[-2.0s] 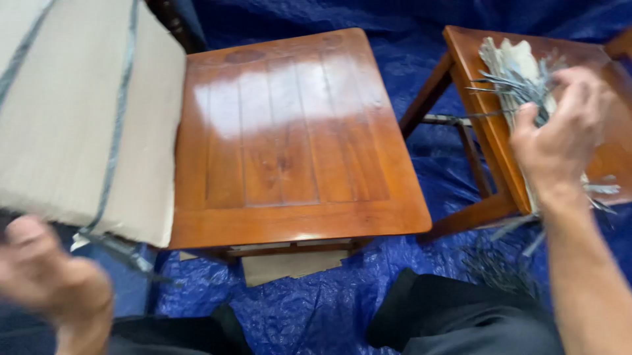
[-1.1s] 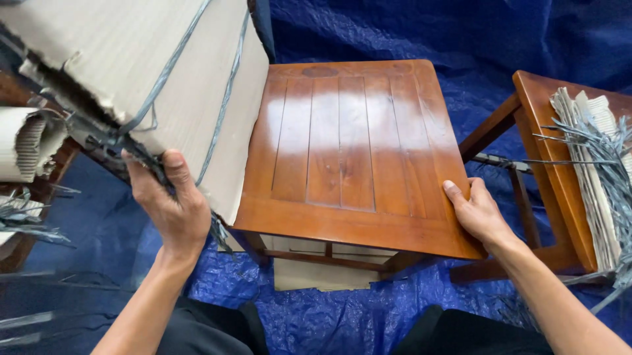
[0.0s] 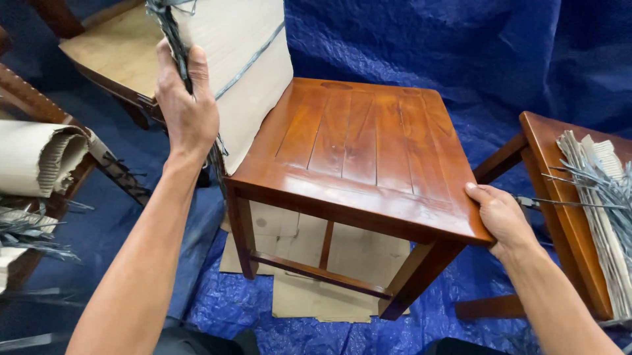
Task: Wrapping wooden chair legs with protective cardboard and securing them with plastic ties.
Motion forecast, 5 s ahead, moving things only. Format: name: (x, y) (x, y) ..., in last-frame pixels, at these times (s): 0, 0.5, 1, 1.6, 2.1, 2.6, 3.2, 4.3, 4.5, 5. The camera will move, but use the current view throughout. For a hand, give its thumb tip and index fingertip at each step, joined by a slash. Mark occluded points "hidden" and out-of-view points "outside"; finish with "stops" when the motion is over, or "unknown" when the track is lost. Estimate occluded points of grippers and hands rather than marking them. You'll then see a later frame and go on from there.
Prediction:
wooden chair with cardboard-wrapped backrest: (341, 168) (342, 157) (342, 145) (335, 118) (338, 109) (344, 114) (334, 113) (326, 158) stops
stack of corrugated cardboard strips: (602, 217) (602, 217) (602, 217) (602, 217) (602, 217) (602, 217) (602, 217) (603, 217) (596, 246) (349, 320)
bundle of grey plastic ties: (610, 195) (610, 195) (610, 195) (610, 195) (610, 195) (610, 195) (610, 195) (626, 231) outside outside
left hand: (197, 50)/(193, 43) (204, 27)/outside (253, 148)/(235, 132) (247, 124)/(235, 111) (249, 111)/(237, 100) (258, 150)/(236, 128) (251, 184)/(227, 161) (262, 211)/(241, 168) (268, 213)/(250, 170) (261, 209)/(252, 172)
right hand: (470, 185)/(458, 187) (485, 174)/(476, 151) (495, 137)/(475, 123) (477, 70)/(464, 74) (489, 46)/(468, 57) (459, 113)/(455, 118) (448, 192)/(456, 185) (589, 217)/outside (589, 234)/(624, 222) outside/(391, 348)

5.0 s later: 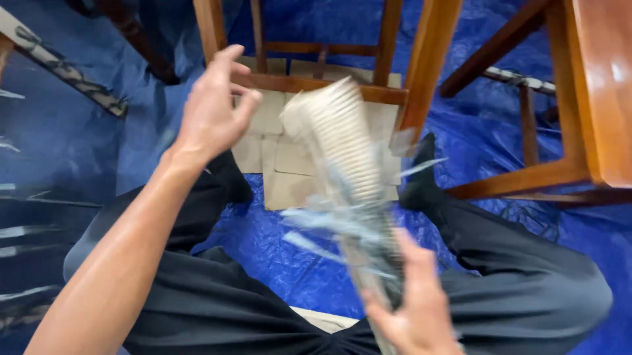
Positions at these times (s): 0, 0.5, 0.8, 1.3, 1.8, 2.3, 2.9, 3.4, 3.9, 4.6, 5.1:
stack of corrugated cardboard strips: (357, 207) (320, 178) (318, 187) (321, 188) (321, 187) (317, 188) (325, 197) stops
bundle of grey plastic ties: (367, 242) (320, 187) (318, 193) (322, 196) (323, 195) (332, 201) (400, 188) (375, 202) (377, 207) stops
single folded cardboard strip: hidden hidden hidden hidden hidden hidden hidden (323, 184) (317, 182) (310, 181) (300, 113)
left hand: (255, 96)/(238, 48) (255, 132)/(251, 104) (258, 157)/(257, 127) (304, 195)/(298, 179) (311, 201)/(295, 186) (312, 195)/(306, 172) (327, 218)/(314, 212) (323, 205)/(319, 208) (317, 200)/(315, 197) (261, 158)/(278, 153) (267, 78)/(273, 95)
right hand: (367, 290)/(401, 228) (315, 207)/(337, 178) (314, 207)/(338, 187) (315, 211)/(332, 202) (318, 206)/(334, 196) (330, 198)/(333, 199) (398, 186)/(409, 181) (369, 210)/(382, 201) (346, 189)/(347, 189) (327, 186)/(318, 190) (357, 158)/(360, 151)

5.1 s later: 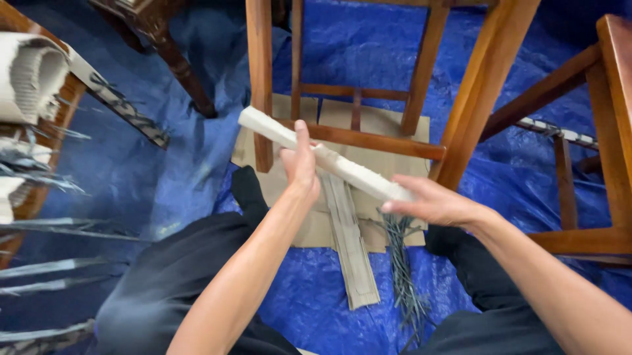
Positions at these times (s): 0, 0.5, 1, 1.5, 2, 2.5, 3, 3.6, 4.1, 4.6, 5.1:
single folded cardboard strip: (328, 158) (348, 140) (360, 148) (371, 147) (355, 136) (341, 132) (347, 135) (349, 134) stops
left hand: (298, 124)/(301, 138) (291, 160)/(283, 155) (332, 167)/(320, 145) (318, 176)/(314, 154) (310, 137)/(311, 117) (302, 128)/(313, 108) (320, 139)/(331, 120) (329, 143)/(341, 122) stops
right hand: (386, 207)/(387, 197) (412, 144)/(425, 133) (413, 137)/(417, 133) (417, 131)/(423, 131) (416, 135)/(425, 120) (397, 157)/(405, 136) (400, 152)/(412, 137) (389, 165)/(393, 158) (412, 240)/(411, 235) (392, 242)/(397, 240) (395, 235)/(396, 234)

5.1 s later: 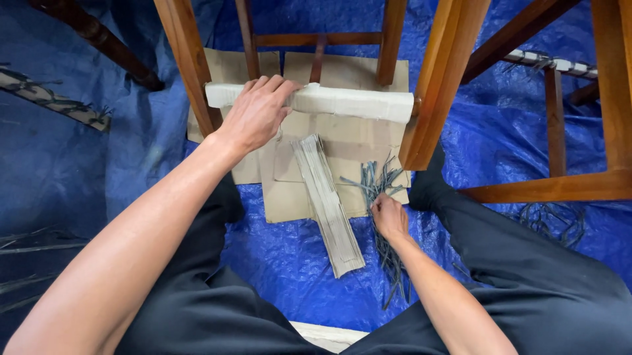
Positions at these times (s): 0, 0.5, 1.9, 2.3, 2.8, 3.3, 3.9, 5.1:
single grey plastic tie: hidden (425, 204) (328, 125) (328, 115) (328, 108) (327, 105) (330, 85) (325, 101)
left hand: (285, 110)/(299, 85) (287, 110)/(299, 84) (323, 103)/(317, 95) (330, 90)/(321, 89) (329, 90)/(325, 93) (341, 91)/(319, 88) (334, 79)/(322, 82) (326, 100)/(322, 97)
right hand: (375, 205)/(376, 204) (384, 209)/(392, 201) (333, 106)/(318, 113) (330, 102)/(319, 106) (328, 103)/(319, 107) (327, 103)/(316, 117) (327, 125)/(325, 137) (328, 100)/(337, 108)

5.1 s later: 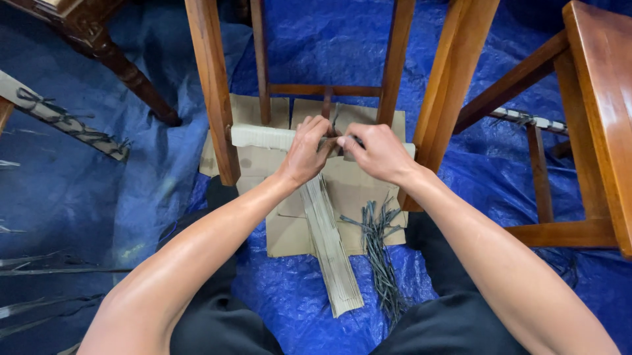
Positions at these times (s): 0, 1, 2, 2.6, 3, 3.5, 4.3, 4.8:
single grey plastic tie: (336, 140) (336, 127) (332, 129) (339, 136) (340, 139) (347, 147) (343, 146) (344, 141)
left hand: (336, 140)/(332, 137) (339, 134)/(333, 134) (335, 118)/(329, 119) (322, 128)/(325, 131) (337, 145)/(332, 133) (336, 141)/(340, 136) (332, 158)/(327, 160) (331, 160)/(329, 160)
right hand: (339, 140)/(346, 147) (358, 111)/(346, 114) (338, 143)/(334, 144) (338, 132)/(344, 145) (338, 139)/(346, 145) (352, 149)/(350, 135) (356, 119)/(356, 123) (342, 129)/(349, 135)

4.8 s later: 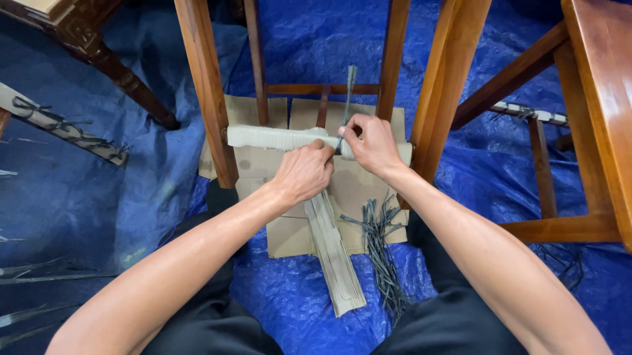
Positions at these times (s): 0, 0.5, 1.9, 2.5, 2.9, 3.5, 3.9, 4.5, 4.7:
left hand: (328, 159)/(326, 159) (332, 146)/(328, 143) (329, 150)/(332, 142) (336, 142)/(329, 124) (332, 137)/(329, 125) (332, 138)/(328, 136) (330, 147)/(320, 144) (326, 157)/(314, 154) (325, 157)/(314, 155)
right hand: (338, 128)/(345, 133) (343, 123)/(346, 131) (340, 128)/(338, 138) (339, 140)/(339, 139) (339, 142)/(343, 130) (344, 135)/(351, 130) (348, 130)/(355, 132) (355, 117)/(359, 124) (356, 116)/(361, 124)

